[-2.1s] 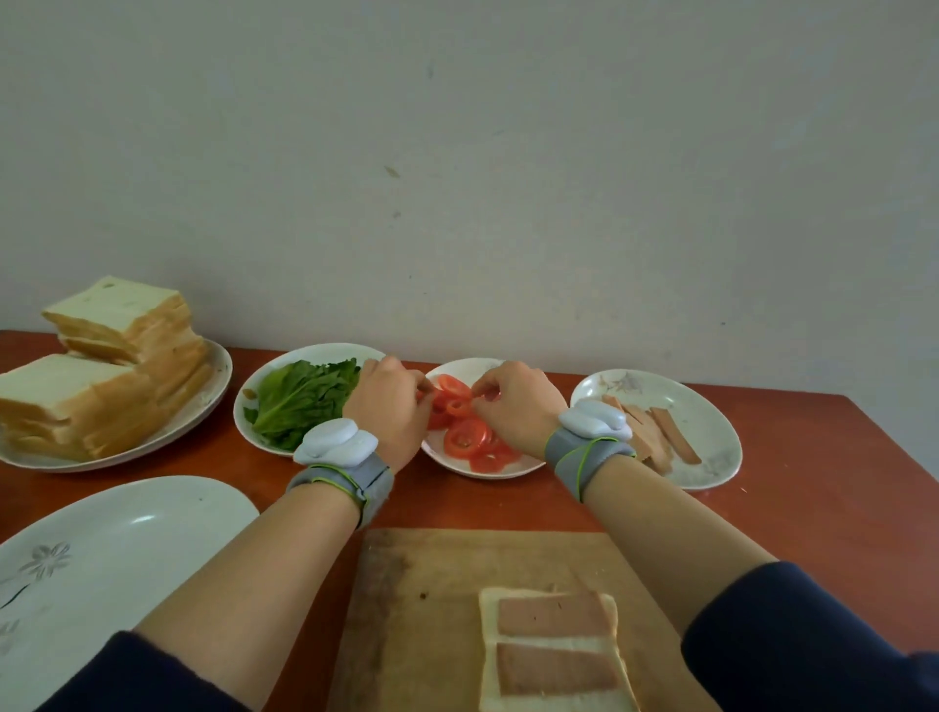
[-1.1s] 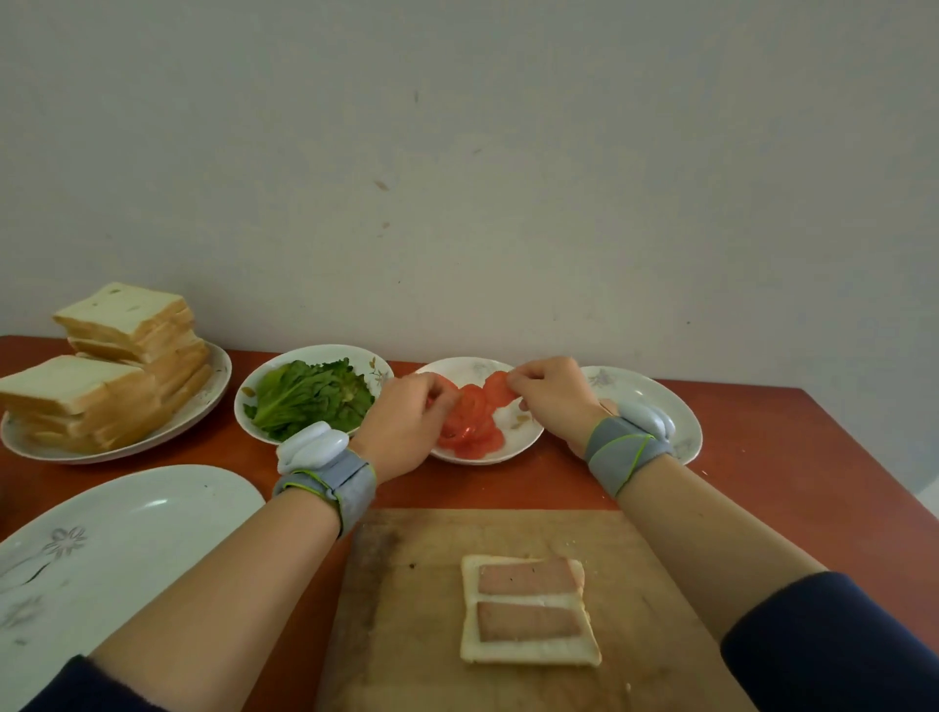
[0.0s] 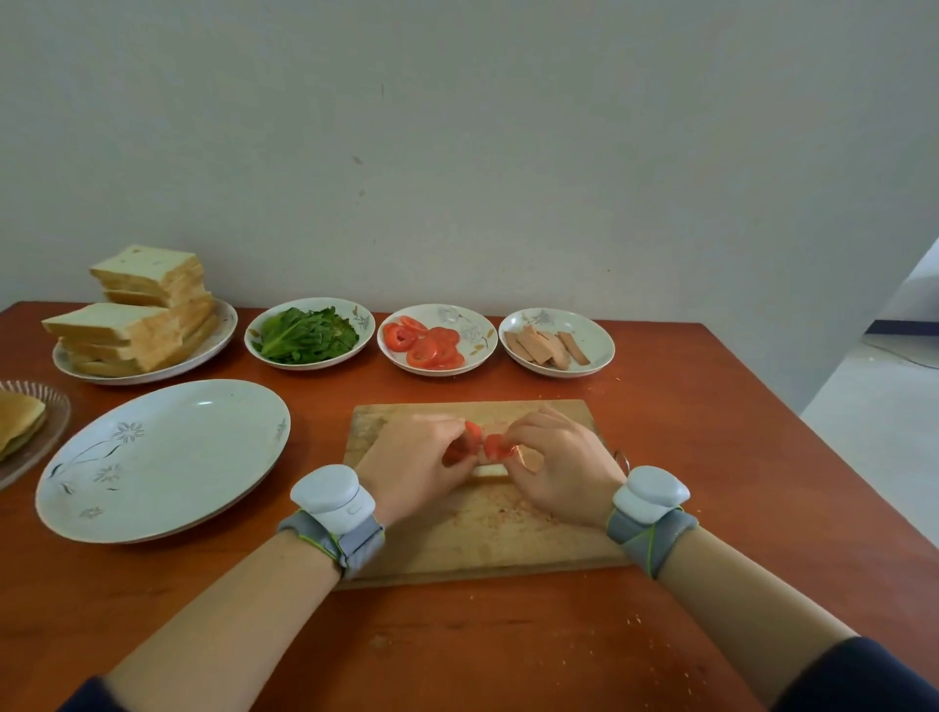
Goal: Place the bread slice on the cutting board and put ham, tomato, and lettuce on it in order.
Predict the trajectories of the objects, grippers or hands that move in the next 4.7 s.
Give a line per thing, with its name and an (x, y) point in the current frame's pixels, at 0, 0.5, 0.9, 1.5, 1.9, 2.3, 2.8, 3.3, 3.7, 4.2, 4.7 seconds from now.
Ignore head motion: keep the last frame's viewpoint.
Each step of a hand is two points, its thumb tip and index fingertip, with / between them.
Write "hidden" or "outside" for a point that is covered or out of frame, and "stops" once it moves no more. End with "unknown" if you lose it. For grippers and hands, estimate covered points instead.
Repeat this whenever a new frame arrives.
lettuce leaf: (302, 333) (302, 333) (302, 333) (302, 333) (285, 335) (293, 302) (413, 347) (478, 413) (487, 439) (480, 446) (486, 450)
left hand: (478, 452)/(473, 454) (481, 453)/(481, 430) (445, 430)/(442, 391) (260, 334)/(255, 334) (276, 336)/(261, 339) (279, 275)/(276, 281) (386, 307)/(386, 308) (445, 395)/(447, 395) (451, 421)/(450, 416) (462, 421)/(468, 412) (398, 398)/(412, 388)
right hand: (510, 458)/(500, 453) (494, 451)/(493, 438) (472, 408)/(461, 391) (309, 333)/(303, 320) (303, 322)/(297, 321) (308, 285)/(303, 282) (431, 338)/(419, 337) (502, 397)/(493, 387) (509, 412)/(502, 410) (490, 429)/(488, 421) (457, 391)/(452, 384)

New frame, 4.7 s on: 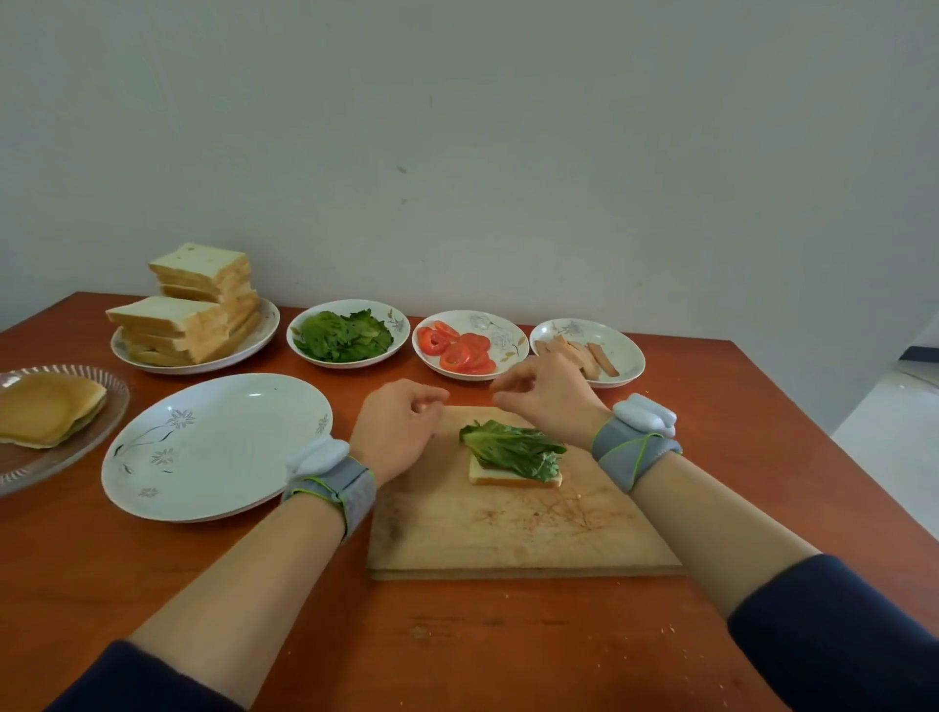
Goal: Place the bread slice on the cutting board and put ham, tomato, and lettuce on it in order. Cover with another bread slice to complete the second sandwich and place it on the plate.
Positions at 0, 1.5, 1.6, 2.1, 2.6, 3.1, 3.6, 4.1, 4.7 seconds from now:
white bread slice: (511, 473) (511, 473) (511, 473) (511, 473) (511, 473) (511, 473) (511, 473) (506, 469) (307, 412)
lettuce leaf: (514, 448) (514, 448) (514, 448) (514, 448) (514, 448) (514, 448) (514, 448) (521, 466) (311, 406)
white bread slice: (164, 311) (181, 305) (217, 314) (431, 386) (517, 421) (513, 436) (513, 436) (518, 427) (301, 366)
left hand: (436, 399)/(449, 390) (148, 300)/(134, 290) (177, 305)/(165, 296) (408, 402)/(389, 377) (502, 411)/(476, 400) (486, 423)/(463, 405) (500, 431)/(465, 429) (507, 411)/(487, 418) (275, 353)/(278, 363)
right hand: (494, 394)/(489, 388) (225, 320)/(218, 319) (265, 321)/(259, 318) (467, 383)/(467, 382) (555, 416)/(554, 419) (543, 434)/(548, 436) (541, 437)/(551, 437) (544, 436)/(542, 432) (335, 367)/(338, 376)

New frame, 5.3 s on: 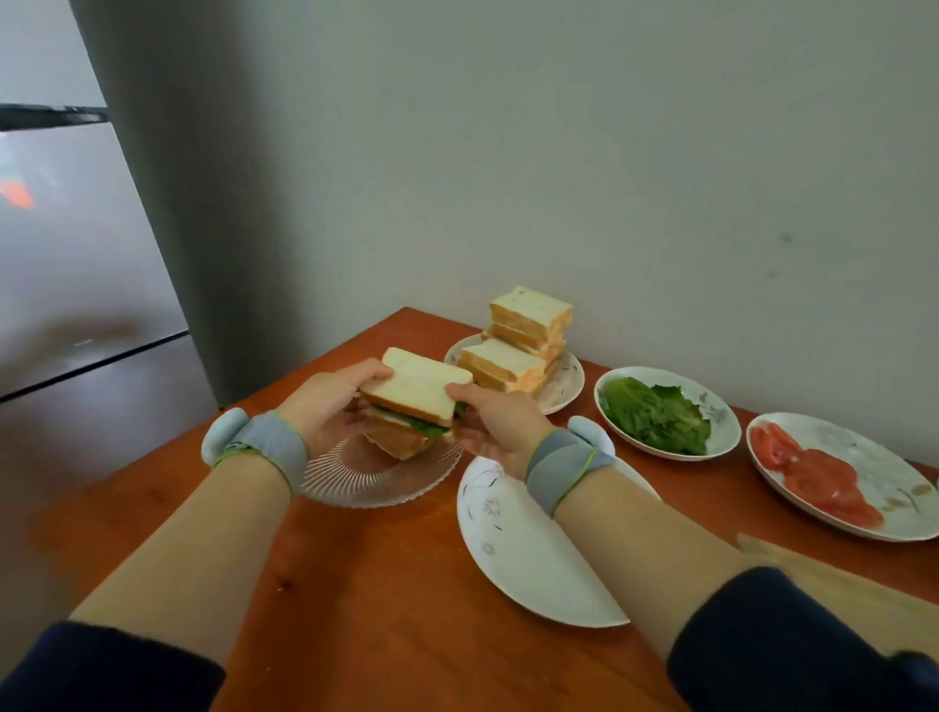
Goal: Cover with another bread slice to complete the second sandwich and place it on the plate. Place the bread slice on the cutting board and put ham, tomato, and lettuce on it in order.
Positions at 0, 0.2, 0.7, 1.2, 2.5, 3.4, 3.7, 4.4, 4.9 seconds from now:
lettuce leaf: (421, 424) (402, 423) (397, 419) (399, 423) hidden (478, 428) stops
white bread slice: (502, 361) (502, 361) (502, 361) (502, 361) (544, 360) outside outside outside outside
left hand: (396, 372)/(389, 382) (380, 369)/(370, 378) (380, 362)/(368, 372) (377, 366)/(380, 350) (520, 340)/(512, 334) outside/(887, 605) outside/(874, 610) outside outside
right hand: (445, 390)/(454, 398) (422, 388)/(438, 398) (419, 391)/(436, 405) (415, 390)/(439, 414) (579, 383)/(572, 367) outside outside outside outside

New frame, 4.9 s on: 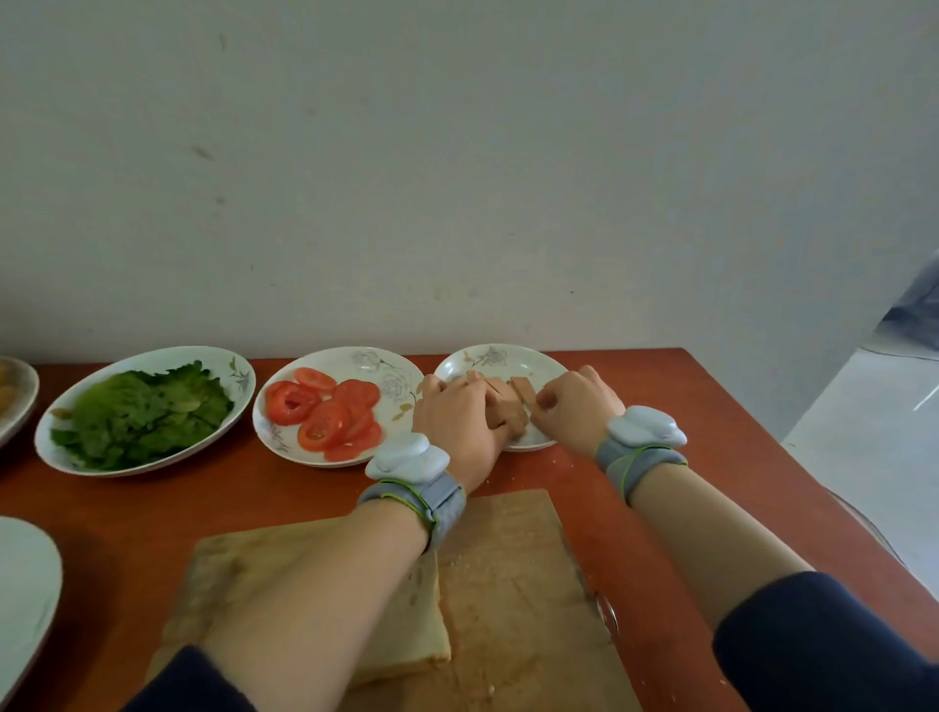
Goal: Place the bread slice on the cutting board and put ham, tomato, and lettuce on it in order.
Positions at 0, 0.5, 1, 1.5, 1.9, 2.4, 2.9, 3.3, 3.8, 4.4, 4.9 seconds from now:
ham slice: (496, 405) (484, 400) (412, 487) (365, 600) (362, 617) (344, 628) (344, 628) (357, 604) (373, 585) stops
ham slice: (527, 393) (537, 393) (490, 469) (460, 534) (458, 541) (364, 601) (364, 633) (373, 636) stops
left hand: (518, 416)/(493, 401) (486, 390)/(484, 384) (406, 454)/(407, 442) (330, 558)/(349, 548) (320, 572)/(341, 562) (283, 561)/(317, 549) (313, 573)/(326, 574) (325, 580)/(328, 570) (299, 527)/(311, 528) (315, 425)/(316, 424) (317, 432)/(314, 426)
right hand: (533, 399)/(539, 421) (540, 383)/(550, 407) (510, 466)/(496, 455) (490, 534)/(463, 523) (486, 539)/(461, 532) (392, 598)/(361, 584) (407, 599)/(370, 620) (403, 609)/(394, 594) (375, 514)/(372, 513) (358, 386)/(347, 385) (356, 412)/(365, 408)

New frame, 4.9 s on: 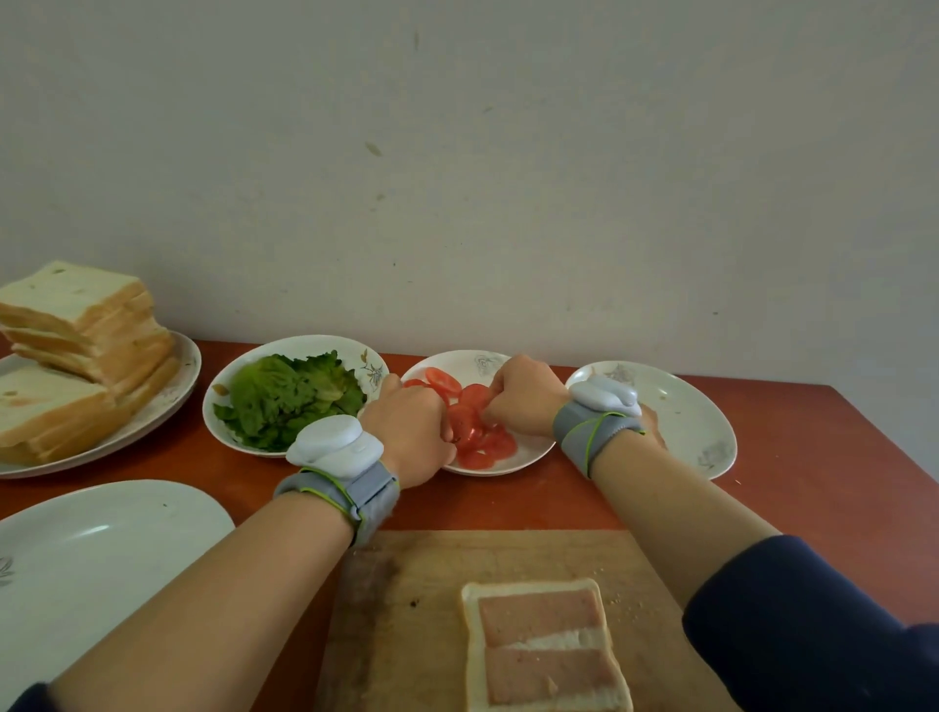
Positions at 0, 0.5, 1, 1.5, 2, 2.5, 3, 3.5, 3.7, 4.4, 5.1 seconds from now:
tomato slice: (458, 424) (459, 430) (473, 500) (512, 618) (506, 620) (503, 634) stops
tomato slice: (478, 399) (494, 398) (553, 520) (565, 611) stops
lettuce leaf: (268, 393) (268, 393) (268, 393) (268, 393) (268, 393) (268, 393) (268, 393) (268, 383) (263, 369) (491, 503) (553, 581)
left hand: (452, 436)/(446, 430) (462, 432)/(435, 451) (495, 501)/(483, 538) (543, 645)/(517, 684) (551, 670)/(529, 650) (320, 484)/(329, 466) (210, 378)/(229, 377) (235, 364)/(245, 370) (227, 335)/(235, 342) (443, 441)/(460, 451) (488, 576)/(495, 564)
right hand: (486, 420)/(492, 416) (503, 407)/(503, 404) (563, 524)/(561, 512) (571, 662)/(572, 641) (559, 672)/(559, 633) (412, 511)/(405, 482) (292, 390)/(302, 371) (288, 373)/(275, 369) (289, 349)/(285, 344) (499, 477)/(498, 457) (591, 544)/(579, 540)

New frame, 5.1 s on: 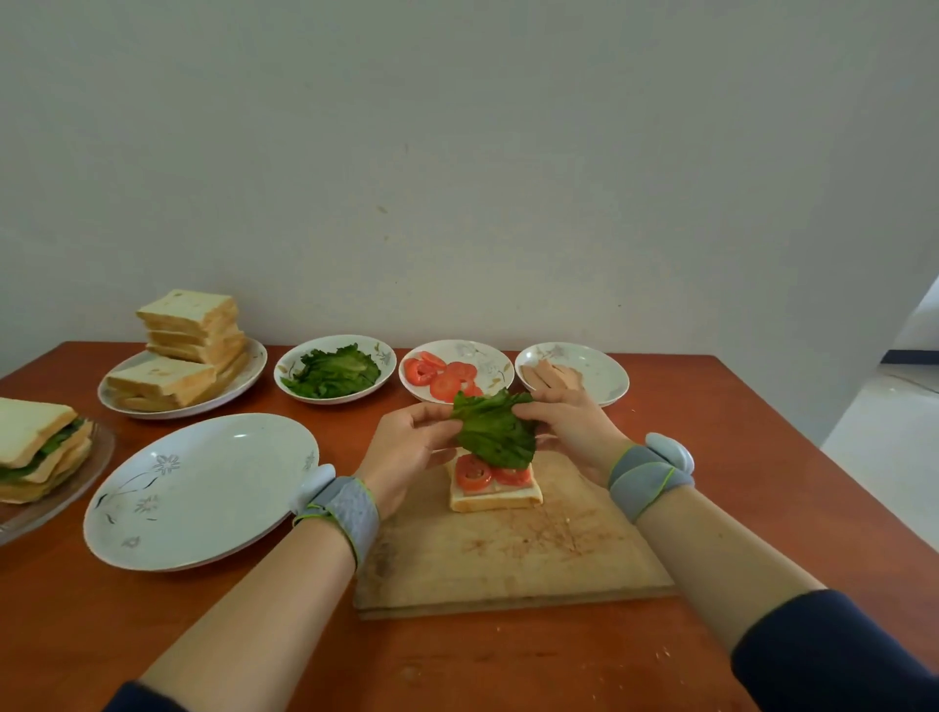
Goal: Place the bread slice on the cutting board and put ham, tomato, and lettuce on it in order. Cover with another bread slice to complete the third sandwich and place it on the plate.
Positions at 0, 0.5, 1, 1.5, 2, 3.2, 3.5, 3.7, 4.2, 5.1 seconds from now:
lettuce leaf: (494, 429) (499, 457) (499, 462) (496, 467) (505, 466) stops
white bread slice: (160, 377) (160, 377) (160, 377) (160, 377) (160, 377) (180, 368) (226, 374) (300, 383) (468, 427) (495, 454)
left hand: (459, 424)/(462, 417) (464, 441)/(460, 436) (468, 449)/(474, 445) (472, 466)/(477, 458) (320, 415)/(330, 402) (141, 355)/(120, 354) (170, 364)/(173, 358) (261, 382)/(249, 368) (437, 434)/(438, 425) (455, 436)/(455, 443)
right hand: (514, 410)/(509, 410) (517, 444)/(515, 443) (509, 452)/(498, 430) (509, 469)/(491, 440) (377, 417)/(375, 388) (196, 390)/(189, 399) (264, 383)/(256, 383) (337, 391)/(327, 384) (504, 423)/(501, 418) (539, 446)/(538, 451)

